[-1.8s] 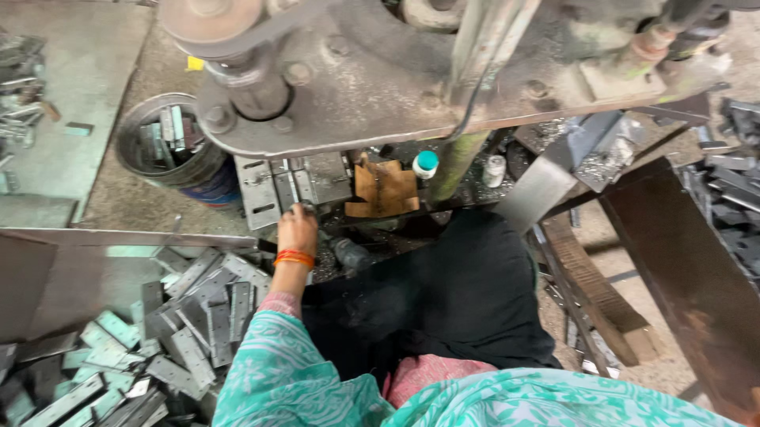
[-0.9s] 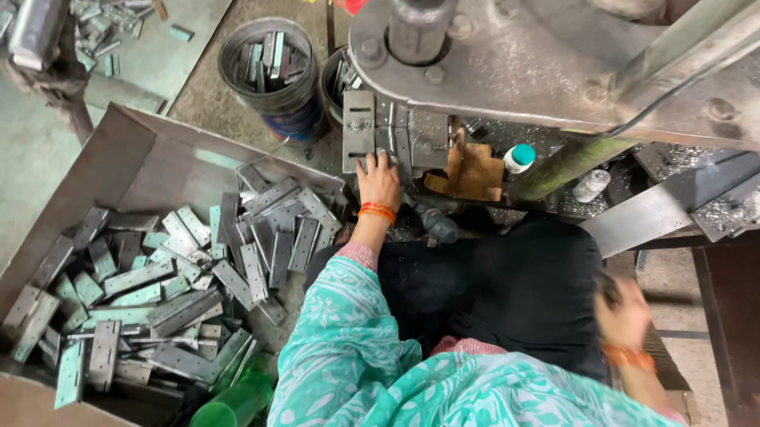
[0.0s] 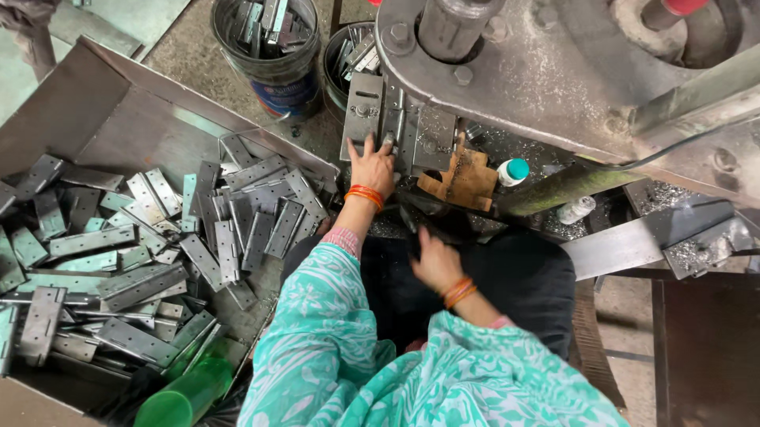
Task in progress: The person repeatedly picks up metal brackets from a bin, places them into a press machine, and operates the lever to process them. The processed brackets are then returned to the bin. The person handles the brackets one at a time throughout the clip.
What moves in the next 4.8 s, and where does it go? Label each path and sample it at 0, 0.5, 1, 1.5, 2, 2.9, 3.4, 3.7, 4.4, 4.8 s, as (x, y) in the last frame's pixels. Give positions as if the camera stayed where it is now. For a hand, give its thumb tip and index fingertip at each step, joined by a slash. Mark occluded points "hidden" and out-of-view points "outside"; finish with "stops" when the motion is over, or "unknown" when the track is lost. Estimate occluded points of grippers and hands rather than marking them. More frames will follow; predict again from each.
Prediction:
steel hinge bracket: (400, 121) (398, 114) (402, 116) (400, 103) (398, 90) (406, 96) (402, 87) (400, 91) stops
dark metal press lever: (412, 232) (407, 223) (410, 249) (402, 233) (400, 241) (402, 252) (401, 249) (401, 249) (403, 251) (404, 241)
left hand: (388, 168)/(392, 155) (392, 158)/(389, 153) (395, 149)/(391, 145) (398, 137)/(397, 133) (396, 137)/(393, 129) (400, 132)/(397, 129) (400, 132)/(396, 127) (401, 133)/(395, 123) (400, 135)/(396, 129) (401, 132)/(398, 129)
right hand: (409, 265)/(421, 230) (411, 246)/(421, 213) (408, 269)/(415, 233) (411, 250)/(416, 222) (407, 262)/(409, 236) (413, 264)/(417, 238) (412, 265)/(415, 234) (412, 265)/(414, 237) (410, 264)/(414, 238) (420, 257)/(422, 230)

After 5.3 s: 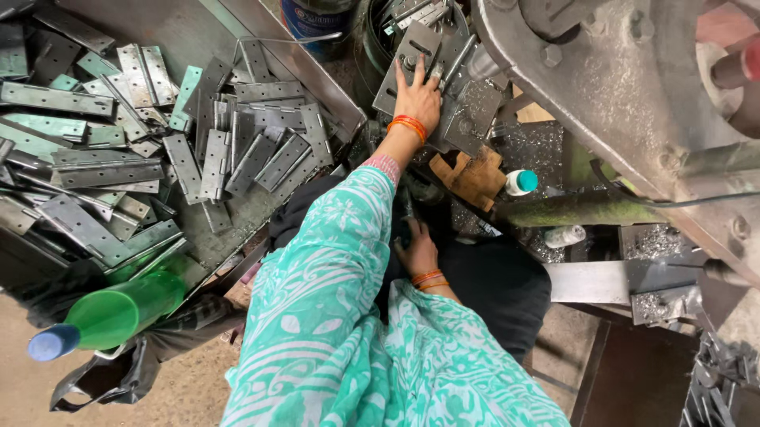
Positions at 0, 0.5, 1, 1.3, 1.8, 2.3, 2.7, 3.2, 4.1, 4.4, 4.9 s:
steel hinge bracket: (456, 62) (451, 78) (438, 110) (447, 100) (475, 116) (438, 100) (439, 95) (445, 91) (444, 76) stops
dark metal press lever: (407, 225) (435, 196) (444, 200) (459, 187) (453, 211) (453, 211) (433, 204) (421, 212) (423, 213) (423, 206) (420, 205)
left hand: (437, 96)/(431, 92) (428, 119)/(424, 111) (418, 143)/(417, 133) (419, 123)/(420, 110) (409, 105)/(415, 78) (415, 131)/(422, 120) (418, 135)/(421, 124) (420, 132)/(425, 116) (426, 111)/(423, 106) stops
right hand: (397, 239)/(407, 216) (419, 210)/(430, 190) (419, 209)/(429, 187) (434, 185)/(447, 168) (487, 150)/(500, 141) (428, 177)/(436, 152) (414, 224)/(426, 187) (403, 232)/(413, 208) (410, 222)/(421, 199) stops

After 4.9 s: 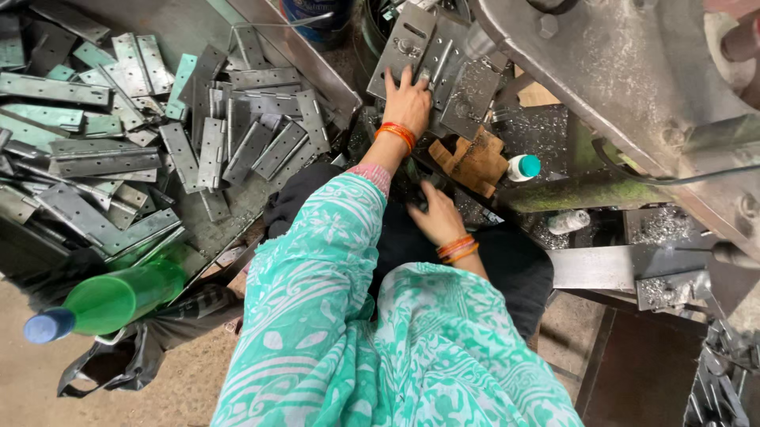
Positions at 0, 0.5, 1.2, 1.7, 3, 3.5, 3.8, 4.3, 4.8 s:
steel hinge bracket: (441, 65) (447, 56) (453, 44) (448, 50) stops
steel hinge bracket: (211, 153) (211, 153) (211, 153) (211, 153) (213, 146) (209, 140) (207, 138) (207, 150) (323, 83)
dark metal press lever: (417, 195) (406, 212) (409, 209) (408, 193) (410, 186) (418, 183) (418, 178) (423, 165) (416, 137)
left hand: (424, 103)/(424, 98) (428, 99)/(426, 96) (435, 88)/(427, 84) (411, 96)/(405, 78) (232, 169)/(214, 152) (222, 168)/(213, 157) (213, 164)/(210, 158) (212, 154)/(187, 148) (316, 113)/(299, 71)
right hand: (412, 211)/(423, 186) (393, 228)/(400, 205) (400, 226)/(409, 198) (411, 207)/(419, 182) (406, 190)/(415, 172) (410, 190)/(419, 169) (411, 191)/(420, 170) (414, 188)/(423, 165) (391, 155)/(411, 108)

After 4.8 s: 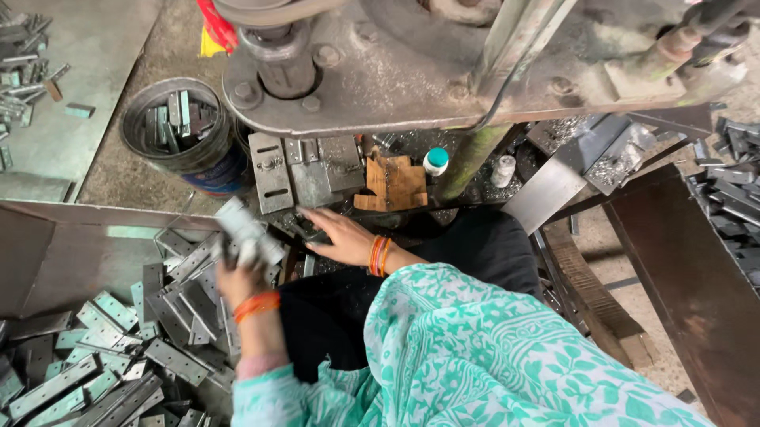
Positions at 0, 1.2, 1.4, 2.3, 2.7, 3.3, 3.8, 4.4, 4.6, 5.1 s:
steel hinge bracket: (247, 231) (325, 192) (328, 191) (324, 170) (319, 164) (318, 157) (315, 147) (311, 142) (313, 140) (318, 172)
dark metal press lever: (311, 230) (384, 255) (384, 255) (377, 268) (370, 253) (369, 250) (379, 263) (378, 268) (382, 267) (366, 251)
left hand: (251, 256)/(222, 238) (343, 222)/(328, 207) (339, 216)/(330, 212) (332, 196)/(331, 193) (330, 187)/(328, 187) (331, 181)/(330, 181) (334, 179)/(332, 179) (329, 168)/(325, 167) (331, 168)/(324, 169) (341, 204)/(335, 206)
right hand: (310, 251)/(300, 210) (362, 214)/(350, 209) (367, 237)/(363, 219) (380, 289)/(375, 253) (376, 270)/(372, 245) (377, 267)/(374, 242) (384, 287)/(378, 263) (382, 287)/(376, 263) (385, 289)/(379, 266) (371, 264)/(368, 239)

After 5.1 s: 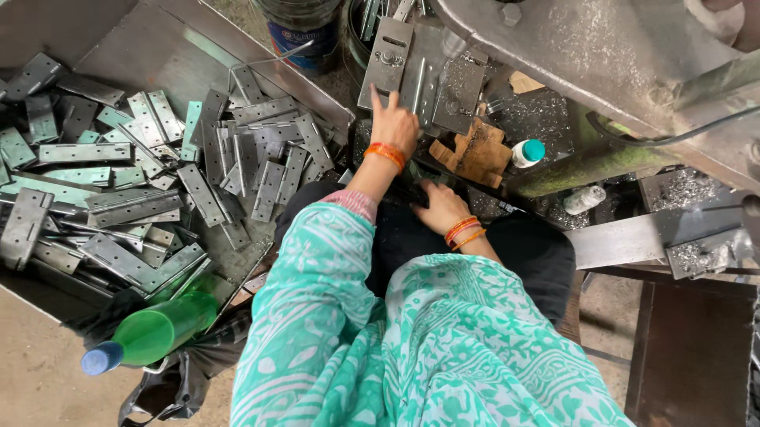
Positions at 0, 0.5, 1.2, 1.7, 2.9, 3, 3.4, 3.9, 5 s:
steel hinge bracket: (419, 88) (414, 99) (437, 109) (427, 93) (422, 65) (424, 68) (427, 63) (431, 53) (424, 35)
steel hinge bracket: (267, 192) (267, 192) (267, 192) (267, 192) (267, 192) (267, 192) (267, 192) (267, 192) (238, 203)
dark metal press lever: (417, 193) (419, 186) (440, 206) (431, 192) (416, 205) (418, 209) (419, 206) (421, 201) (411, 194)
left hand: (414, 134)/(405, 133) (416, 116)/(414, 112) (402, 105)/(389, 83) (410, 133)/(413, 118) (414, 106)/(411, 102) (414, 102)/(410, 100) (419, 95)/(416, 96) (421, 102)/(414, 99) (286, 162)/(274, 145)
right hand: (414, 209)/(421, 183) (414, 199)/(426, 176) (457, 137)/(461, 125) (427, 197)/(435, 168) (411, 225)/(415, 203) (412, 227)/(418, 201) (418, 225)/(423, 196) (416, 214)/(423, 188) (407, 204)/(411, 179)

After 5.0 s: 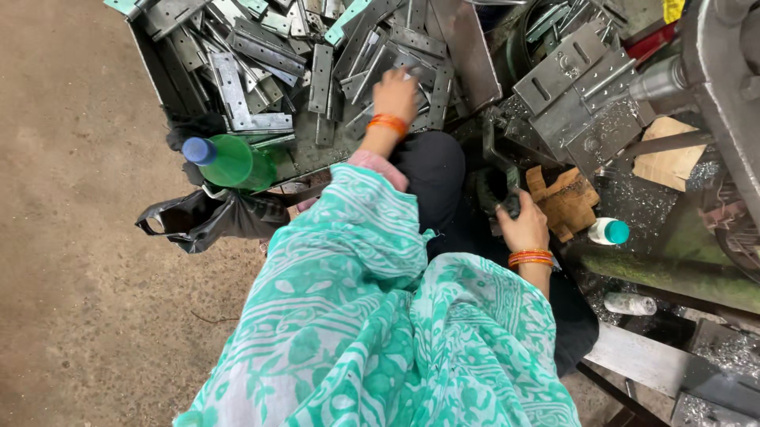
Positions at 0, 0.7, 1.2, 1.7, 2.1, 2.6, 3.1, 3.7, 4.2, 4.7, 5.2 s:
steel hinge bracket: (370, 104) (377, 71) (374, 69) (372, 76) (378, 64) (577, 126) (595, 115) (596, 108) (594, 97) (605, 88) (613, 82)
dark metal press lever: (509, 202) (511, 200) (509, 200) (511, 201) (511, 203) (509, 204) (515, 197) (490, 220) (478, 223) (499, 206) (488, 216)
left hand: (415, 100)/(416, 78) (362, 139)/(368, 114) (356, 120)/(358, 109) (359, 130)/(360, 111) (365, 95)/(356, 67) (544, 122)/(555, 97) (542, 134)/(553, 127) (543, 133)/(543, 127) (548, 127)/(547, 121) (563, 121)/(560, 119) (564, 125)/(565, 114)
right hand: (499, 207)/(515, 189) (497, 204)/(514, 187) (498, 205)/(515, 188) (500, 205)/(514, 188) (499, 211)/(514, 193) (497, 215)/(519, 194) (501, 210)/(522, 192) (472, 229)/(494, 209) (465, 227)/(481, 211) (489, 219)/(508, 204) (471, 225)/(492, 205)

